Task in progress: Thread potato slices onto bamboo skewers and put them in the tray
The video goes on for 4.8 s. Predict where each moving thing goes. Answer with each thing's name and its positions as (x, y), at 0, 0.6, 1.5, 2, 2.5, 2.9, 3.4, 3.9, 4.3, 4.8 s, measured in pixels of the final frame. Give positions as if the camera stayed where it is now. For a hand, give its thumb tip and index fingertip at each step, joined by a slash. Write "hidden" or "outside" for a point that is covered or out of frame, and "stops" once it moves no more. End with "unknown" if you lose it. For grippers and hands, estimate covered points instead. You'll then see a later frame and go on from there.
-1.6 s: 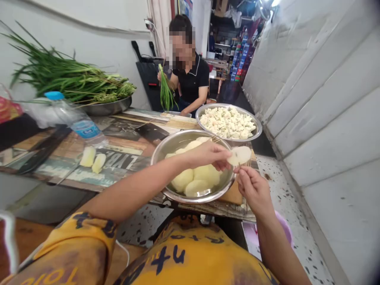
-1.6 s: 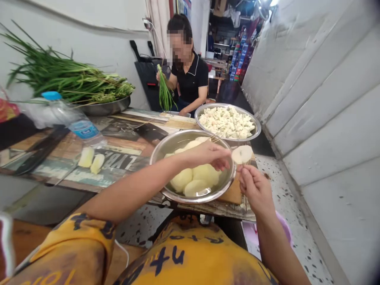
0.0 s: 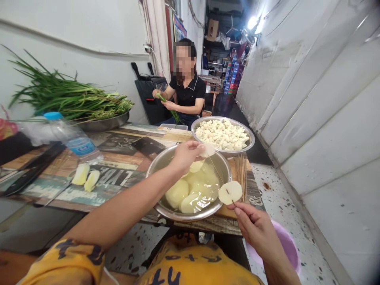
bamboo skewer: (224, 184) (223, 182) (223, 180) (223, 180) (224, 177) (225, 177) (224, 168) (237, 161) (237, 163) (222, 181)
potato slice: (230, 192) (230, 193) (227, 187) (227, 187) (227, 184) (228, 184) (227, 173) (241, 172) (241, 175) (228, 190)
potato slice: (207, 150) (207, 148) (209, 148) (209, 148) (211, 148) (212, 148) (224, 159) (236, 157) (237, 159) (220, 176)
potato slice: hidden hidden hidden hidden hidden hidden hidden hidden (213, 181) (209, 146)
left hand: (208, 147)/(203, 147) (208, 147)/(203, 146) (210, 146)/(205, 146) (207, 145)/(204, 146) (208, 148)/(207, 148) (211, 146)/(206, 147) (222, 158)/(217, 160) (210, 198)/(214, 190) (218, 176)/(215, 177) (207, 145)/(201, 144)
right hand: (235, 208)/(227, 208) (236, 209)/(227, 209) (232, 204)/(223, 203) (233, 204)/(224, 203) (233, 200)/(225, 199) (234, 199)/(225, 199) (229, 188)/(222, 188) (242, 189)/(235, 186) (243, 192)/(235, 189) (234, 206)/(225, 205)

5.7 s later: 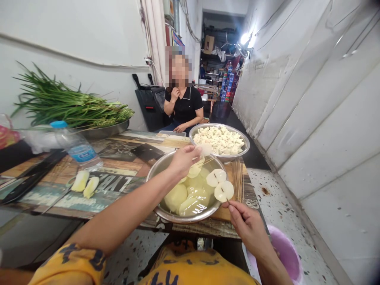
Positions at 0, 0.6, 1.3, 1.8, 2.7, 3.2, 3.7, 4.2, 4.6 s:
potato slice: (204, 150) (205, 151) (206, 152) (207, 152) (209, 154) (213, 158) stops
left hand: (204, 148)/(200, 150) (206, 149)/(202, 151) (204, 149)/(202, 153) (201, 151)/(202, 151) (205, 153)/(206, 156) (211, 158)/(208, 163) (215, 161)/(213, 158) (215, 159)/(213, 160) (214, 159)/(212, 162)
right hand: (229, 207)/(222, 206) (229, 206)/(222, 206) (230, 206)/(222, 204) (230, 206)/(223, 202) (230, 204)/(223, 203) stops

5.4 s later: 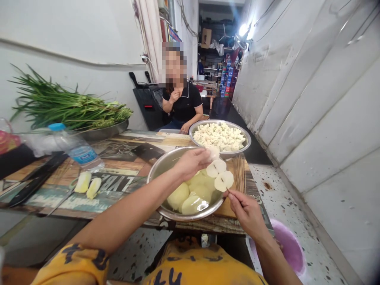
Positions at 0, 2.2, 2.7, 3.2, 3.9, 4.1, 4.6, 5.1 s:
bamboo skewer: (219, 173) (233, 171) (233, 172) (232, 175) (230, 179) (226, 183) (222, 181) (222, 181)
potato slice: (224, 181) (238, 180) (237, 181) (236, 184) (235, 187) (232, 192) (227, 190) (227, 189)
potato slice: (216, 168) (232, 167) (231, 168) (230, 170) (228, 173) (223, 178) (219, 176) (220, 175)
potato slice: (212, 154) (228, 157) (227, 157) (225, 160) (223, 163) (218, 167) (214, 166) (215, 165)
potato slice: hidden hidden hidden (204, 182) (203, 152) (204, 148) (205, 150) (207, 149)
left hand: (212, 152)/(213, 152) (211, 172)/(216, 171) (196, 196)/(197, 194) (205, 176)/(208, 175) (200, 150)/(199, 149) (199, 147)/(198, 146) (203, 150)/(199, 149) (204, 151)/(200, 150)
right hand: (229, 197)/(222, 197) (242, 198)/(236, 192) (242, 198)/(235, 195) unknown

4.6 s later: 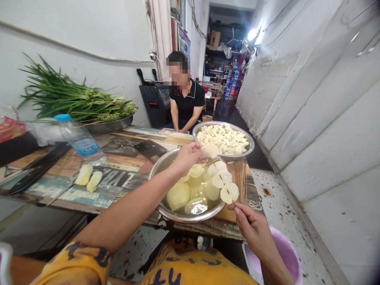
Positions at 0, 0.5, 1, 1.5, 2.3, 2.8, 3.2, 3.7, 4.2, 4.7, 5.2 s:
bamboo skewer: (224, 184) (225, 184) (224, 183) (224, 183) (223, 183) (223, 183) (222, 185) (222, 184) (228, 185) (223, 185) (244, 181)
potato slice: (229, 193) (229, 193) (228, 191) (229, 192) (228, 191) (228, 192) (227, 194) (227, 193) (232, 195) (227, 194) (249, 192)
potato slice: (221, 179) (222, 178) (221, 177) (222, 177) (221, 177) (221, 177) (220, 179) (219, 179) (225, 179) (220, 180) (241, 175)
potato slice: (217, 168) (218, 168) (217, 167) (218, 166) (217, 167) (216, 166) (215, 168) (215, 167) (221, 166) (215, 168) (236, 164)
potato slice: (210, 151) (211, 151) (211, 153) (211, 152) (212, 155) (212, 154) (211, 154) (209, 153) (206, 146) (206, 146) (210, 163)
left hand: (207, 151)/(203, 150) (208, 153)/(205, 151) (208, 154)/(206, 152) (209, 152)/(205, 152) (211, 152)/(208, 154) (207, 151)/(206, 152) (208, 150)/(207, 151) (205, 150)/(205, 150) (203, 143)/(201, 144) (207, 151)/(203, 150) (208, 164)/(211, 163)
right hand: (235, 210)/(228, 207) (236, 209)/(228, 207) (234, 208)/(226, 205) (235, 209)/(226, 206) (234, 209)/(226, 205) (234, 210)/(226, 205) (232, 212)/(224, 207) (232, 214)/(225, 204) (238, 214)/(231, 206) (234, 213)/(226, 207) (253, 213)/(245, 205)

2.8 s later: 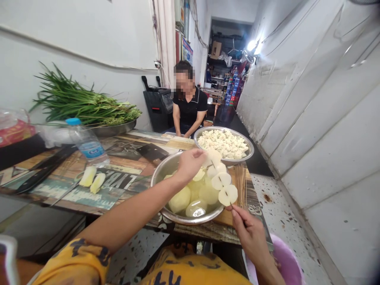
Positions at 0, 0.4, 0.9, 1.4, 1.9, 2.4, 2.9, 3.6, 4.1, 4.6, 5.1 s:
bamboo skewer: (223, 186) (222, 187) (222, 187) (228, 188) (223, 188) (244, 184) (243, 186) (241, 186) stops
potato slice: (228, 195) (227, 197) (226, 196) (232, 198) (227, 197) (249, 195) (248, 196) (245, 196) stops
potato slice: (221, 180) (220, 182) (220, 182) (226, 182) (220, 183) (241, 179) (241, 179) (238, 180) stops
potato slice: (217, 169) (216, 171) (215, 170) (221, 169) (216, 171) (236, 167) (236, 167) (233, 168) stops
potato slice: (213, 158) (212, 157) (210, 157) (207, 150) (207, 149) (211, 166) hidden hidden hidden hidden hidden
left hand: (208, 155)/(207, 155) (209, 154)/(208, 155) (206, 153)/(206, 154) (205, 147)/(202, 147) (208, 154)/(204, 153) (208, 168)/(212, 166) unknown
right hand: (233, 212)/(226, 208) (232, 214)/(224, 210) (232, 216)/(225, 207) (238, 216)/(231, 209) (234, 216)/(226, 210) (252, 216)/(244, 208) (254, 217)/(246, 210) (251, 216)/(244, 208) stops

